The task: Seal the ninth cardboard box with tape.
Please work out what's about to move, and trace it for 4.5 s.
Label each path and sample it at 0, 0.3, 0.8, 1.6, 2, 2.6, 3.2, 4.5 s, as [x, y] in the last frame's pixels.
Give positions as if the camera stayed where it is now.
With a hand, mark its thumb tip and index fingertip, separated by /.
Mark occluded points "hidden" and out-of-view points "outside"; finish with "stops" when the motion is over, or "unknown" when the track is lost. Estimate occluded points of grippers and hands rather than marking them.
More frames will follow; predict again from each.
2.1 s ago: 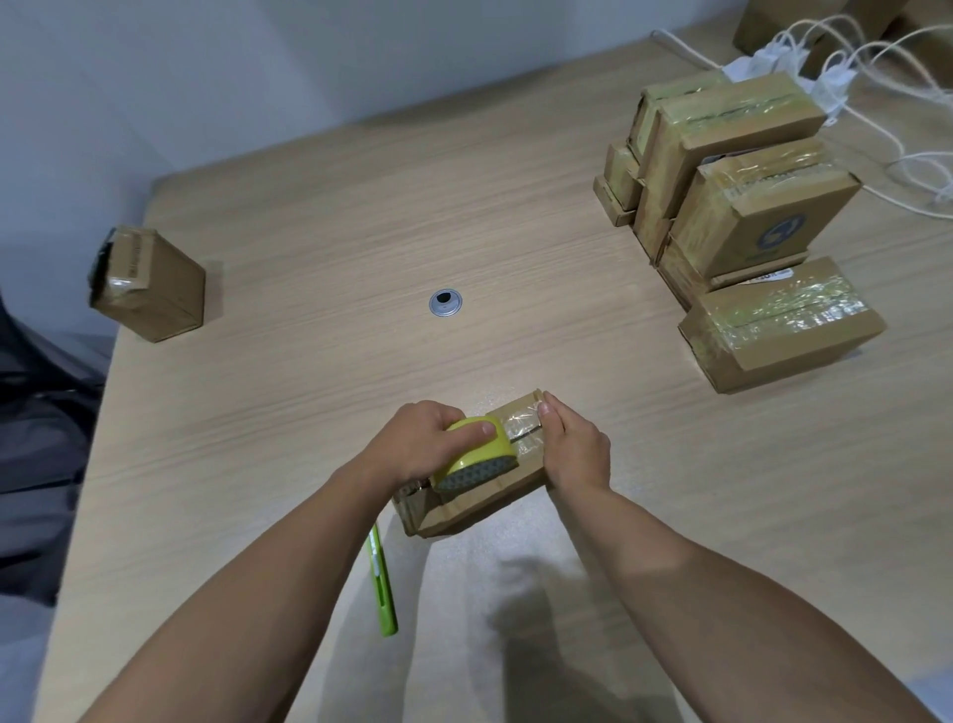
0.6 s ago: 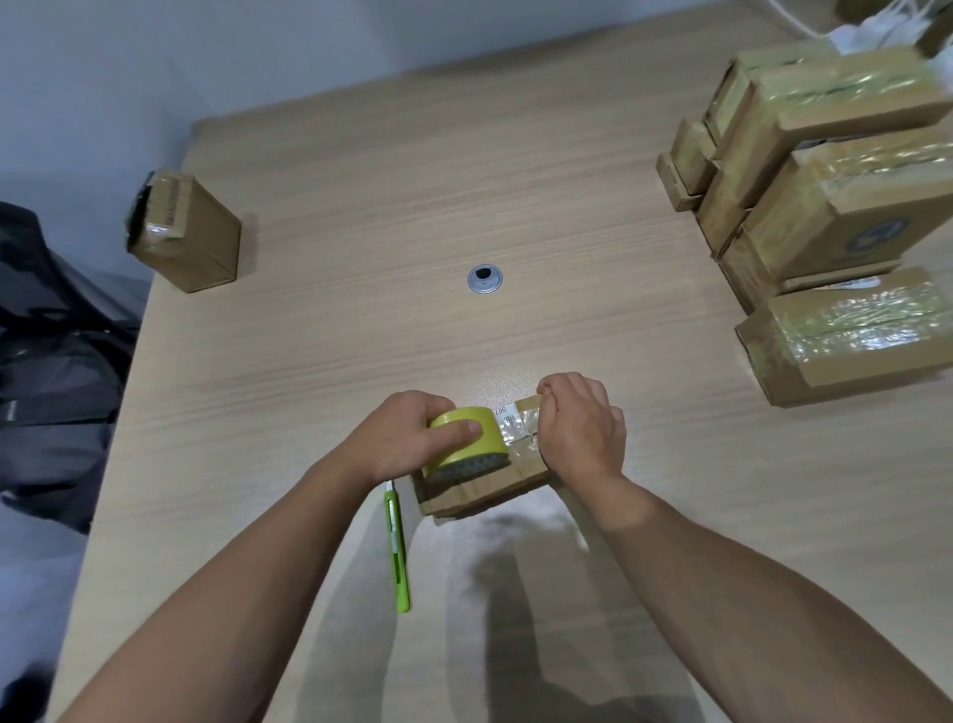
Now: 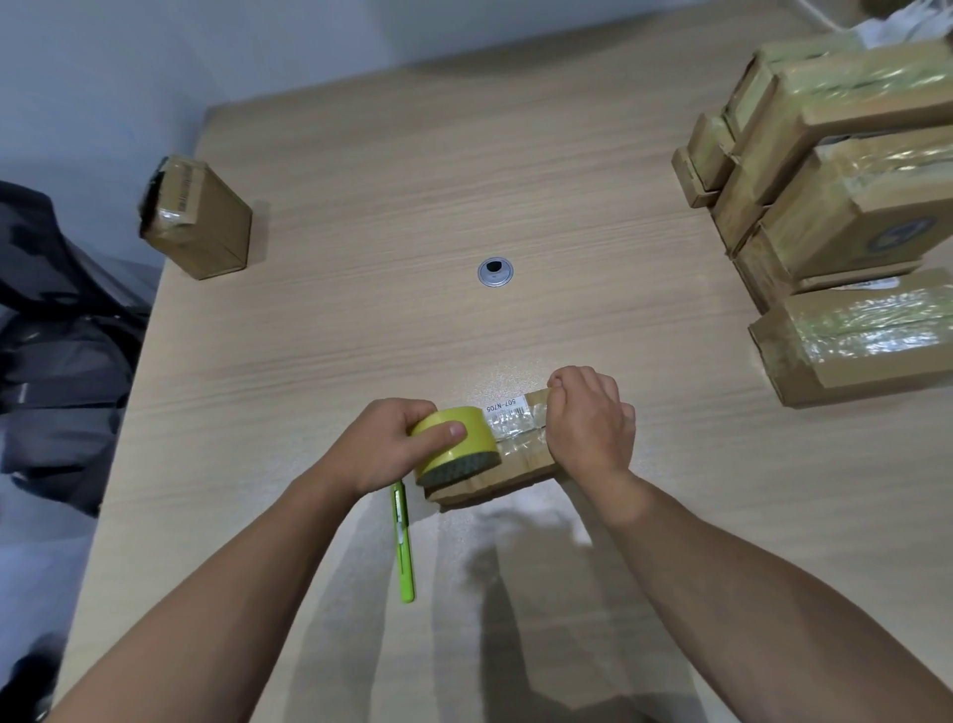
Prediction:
long cardboard box with white label: [503, 450] [504, 445] [502, 445] [497, 445] [499, 446] [497, 444] [510, 432] [500, 414]
yellow tape roll: [454, 447] [437, 451] [400, 461] [382, 477] [385, 480] [391, 483] [384, 454] [447, 375]
left hand: [460, 426]/[424, 450] [445, 431]/[409, 457] [417, 431]/[374, 461] [421, 442]/[373, 466] [424, 448]/[377, 473] [423, 452]/[384, 480] [407, 424]/[384, 448] [441, 341]/[427, 366]
right hand: [565, 386]/[551, 389] [566, 387]/[551, 387] [565, 388]/[550, 387] [562, 384]/[551, 388] [564, 384]/[552, 388] [549, 387]/[547, 388] [578, 372]/[569, 384] [580, 385]/[559, 405]

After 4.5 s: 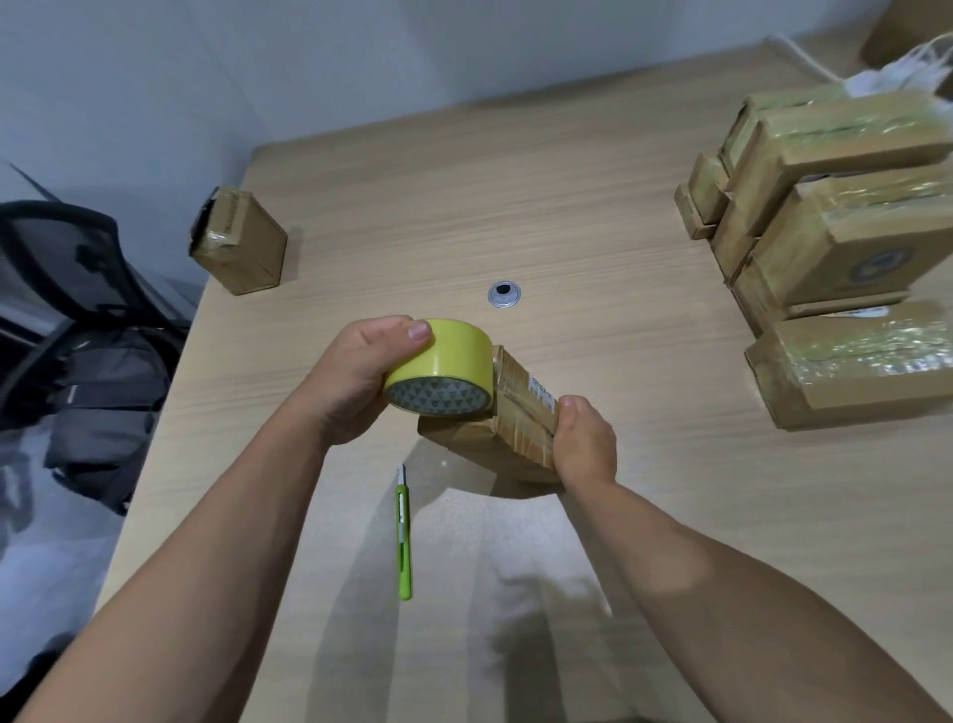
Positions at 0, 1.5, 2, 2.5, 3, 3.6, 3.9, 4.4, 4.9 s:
long cardboard box with white label: [500, 423] [547, 426] [539, 416] [548, 418] [526, 426] [555, 440] [570, 459] [559, 476] [556, 472]
yellow tape roll: [441, 368] [513, 353] [444, 372] [462, 396] [447, 419] [568, 398] [619, 405] [630, 427] [585, 435]
left hand: [435, 336]/[426, 362] [550, 335]/[511, 345] [489, 342]/[458, 361] [509, 373]/[473, 390] [483, 372]/[459, 402] [594, 363]/[571, 392] [637, 378]/[607, 397] [647, 407]/[622, 426] [608, 415]/[573, 436]
right hand: [576, 398]/[557, 417] [571, 325]/[552, 348] [576, 329]/[556, 353] [584, 332]/[563, 359] [560, 338]/[535, 365] [635, 342]/[623, 367] [648, 374]/[633, 391] [649, 422]/[629, 403] [646, 420]/[637, 404]

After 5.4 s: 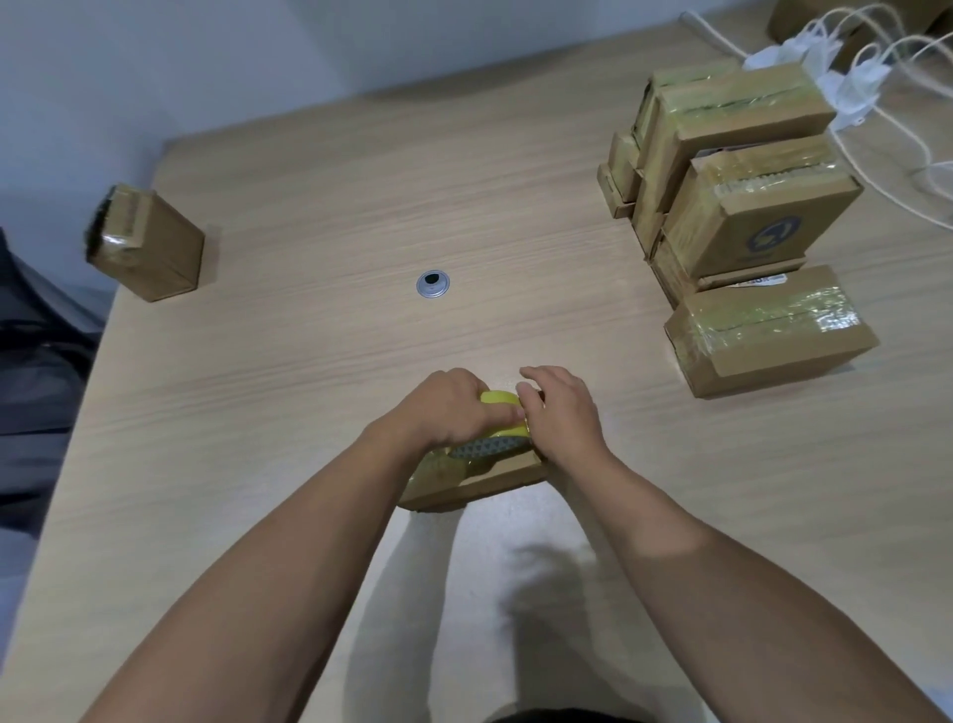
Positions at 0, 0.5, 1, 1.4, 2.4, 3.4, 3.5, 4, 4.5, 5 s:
yellow tape roll: [496, 425] [489, 428] [440, 441] [444, 440] [380, 459] [347, 479] [349, 480] [367, 479] [366, 480] [388, 479]
left hand: [520, 405]/[475, 424] [492, 400]/[464, 435] [464, 406]/[432, 436] [474, 403]/[437, 429] [407, 427]/[371, 455] [381, 450]/[343, 476] [386, 452]/[346, 476] [387, 455]/[359, 464] [363, 452]/[355, 472] [393, 445]/[382, 459]
right hand: [527, 383]/[521, 373] [526, 396]/[525, 400] [522, 384]/[523, 400] [477, 386]/[476, 404] [481, 398]/[489, 413] [486, 393]/[490, 413] [486, 393]/[491, 413] [469, 402]/[480, 403] [476, 405]/[494, 427] [485, 406]/[512, 432]

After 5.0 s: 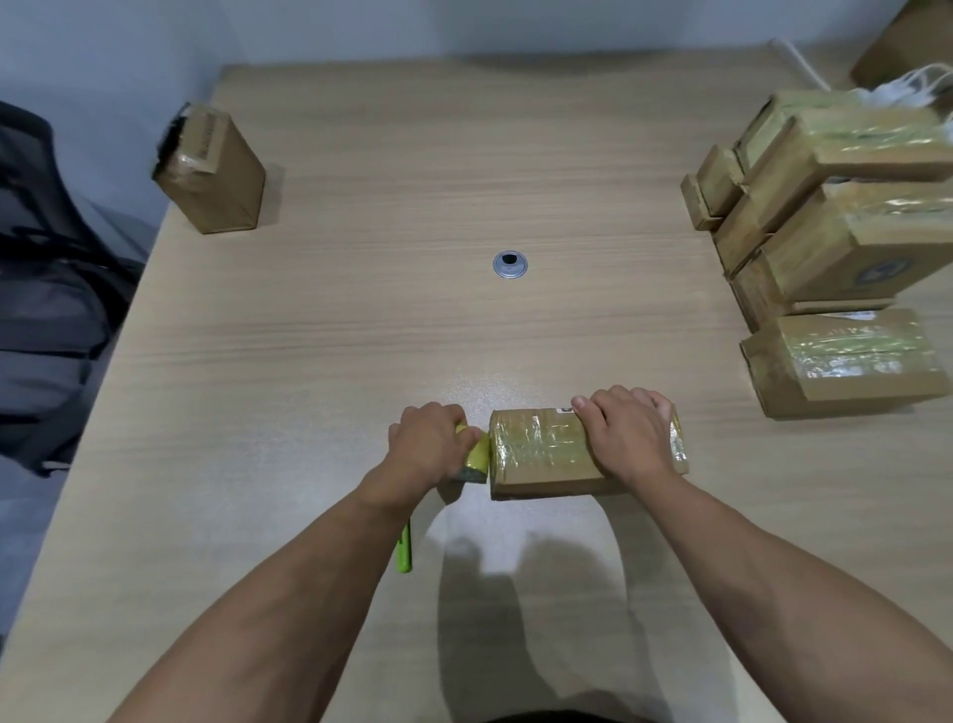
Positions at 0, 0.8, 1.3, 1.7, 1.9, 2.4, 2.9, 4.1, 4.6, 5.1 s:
yellow tape roll: [468, 455] [459, 449] [459, 449] [459, 449] [459, 449] [459, 449] [459, 449] [462, 455] [457, 468] [433, 467]
green utility knife: [405, 544] [403, 506] [378, 434] [448, 424] [460, 423] [461, 413] [458, 390] [391, 512] stops
left hand: [474, 421]/[460, 434] [384, 445]/[382, 447] [380, 448]/[368, 437] [428, 403]/[445, 395] [444, 397]/[461, 389] [446, 390]/[463, 384] [440, 367]/[456, 360] [482, 429]/[493, 426] [474, 423]/[477, 432] [431, 411]/[438, 422]
right hand: [583, 395]/[591, 425] [593, 391]/[598, 424] [593, 390]/[599, 423] [594, 390]/[598, 424] [593, 390]/[596, 419] [592, 390]/[596, 420] [592, 390]/[598, 423] [590, 392]/[593, 421] [594, 389]/[596, 418] [579, 391]/[577, 392]

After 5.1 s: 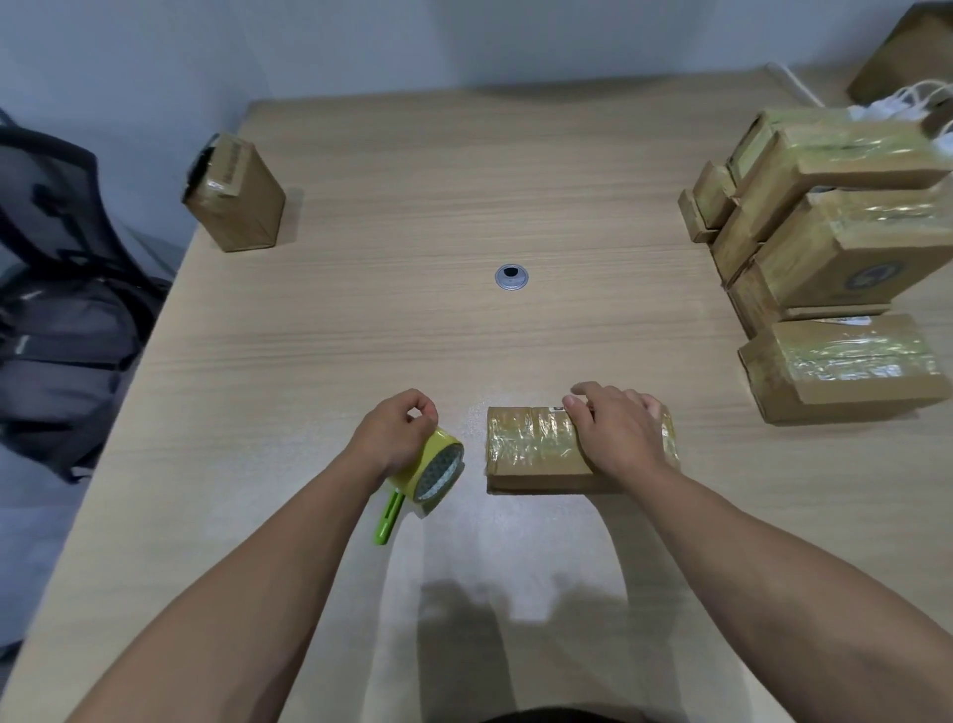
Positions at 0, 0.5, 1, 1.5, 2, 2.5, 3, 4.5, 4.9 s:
yellow tape roll: [430, 465] [460, 460] [500, 459] [458, 485] [369, 487] [326, 499] [335, 506] [327, 504] [327, 504]
left hand: [430, 411]/[436, 422] [464, 404]/[469, 413] [464, 415]/[494, 406] [442, 455]/[456, 453] [350, 506]/[365, 522] [296, 520]/[304, 536] [294, 520]/[304, 527] [474, 416]/[479, 419] [535, 422]/[483, 409]
right hand: [573, 394]/[573, 396] [498, 406]/[493, 401] [504, 401]/[502, 413] [463, 423]/[462, 436] [398, 403]/[396, 418] [355, 433]/[368, 441] [363, 439]/[387, 433] [551, 401]/[536, 403] [609, 423]/[643, 394]

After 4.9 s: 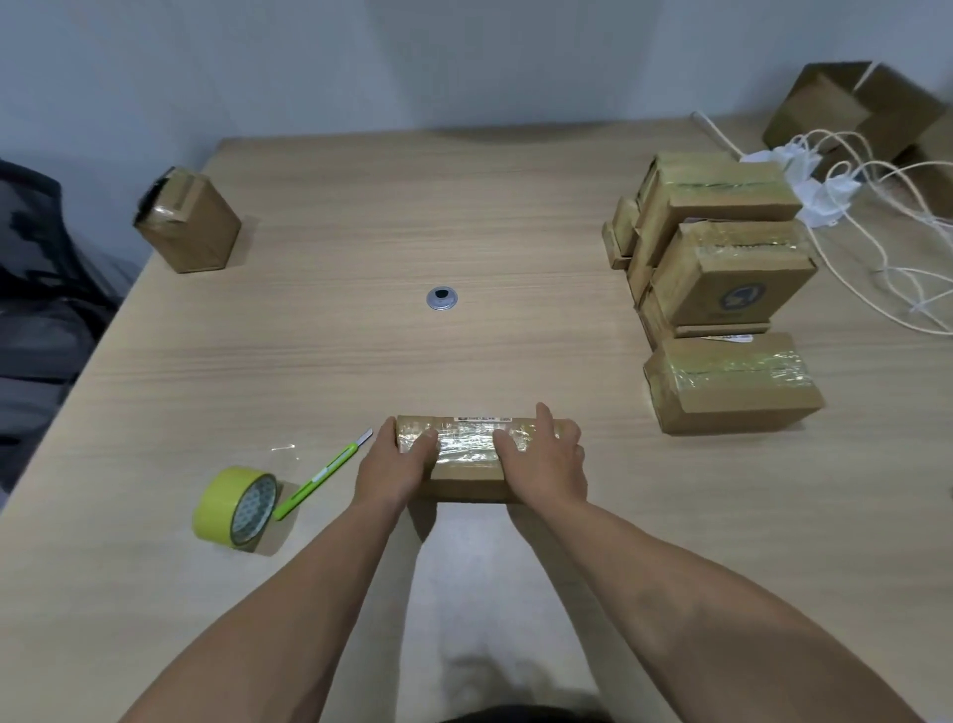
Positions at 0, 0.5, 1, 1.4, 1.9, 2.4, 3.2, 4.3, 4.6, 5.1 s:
long cardboard box with white label: [479, 458] [474, 459] [473, 460] [474, 460] [472, 459] [475, 462] [473, 458] [470, 460] [476, 443] [463, 413]
left hand: [431, 426]/[391, 416] [436, 439]/[386, 412] [393, 446]/[389, 423] [450, 424]/[412, 425] [395, 433]/[393, 418] [426, 442]/[392, 413] [437, 427]/[407, 430] [379, 434]/[388, 427] [396, 438]/[382, 420] [421, 391]/[431, 380]
right hand: [501, 428]/[540, 403] [498, 434]/[538, 402] [526, 432]/[537, 396] [500, 424]/[548, 403] [541, 426]/[551, 400] [510, 437]/[547, 403] [501, 422]/[563, 408] [570, 419]/[554, 422] [556, 398]/[521, 415] [467, 359]/[480, 371]

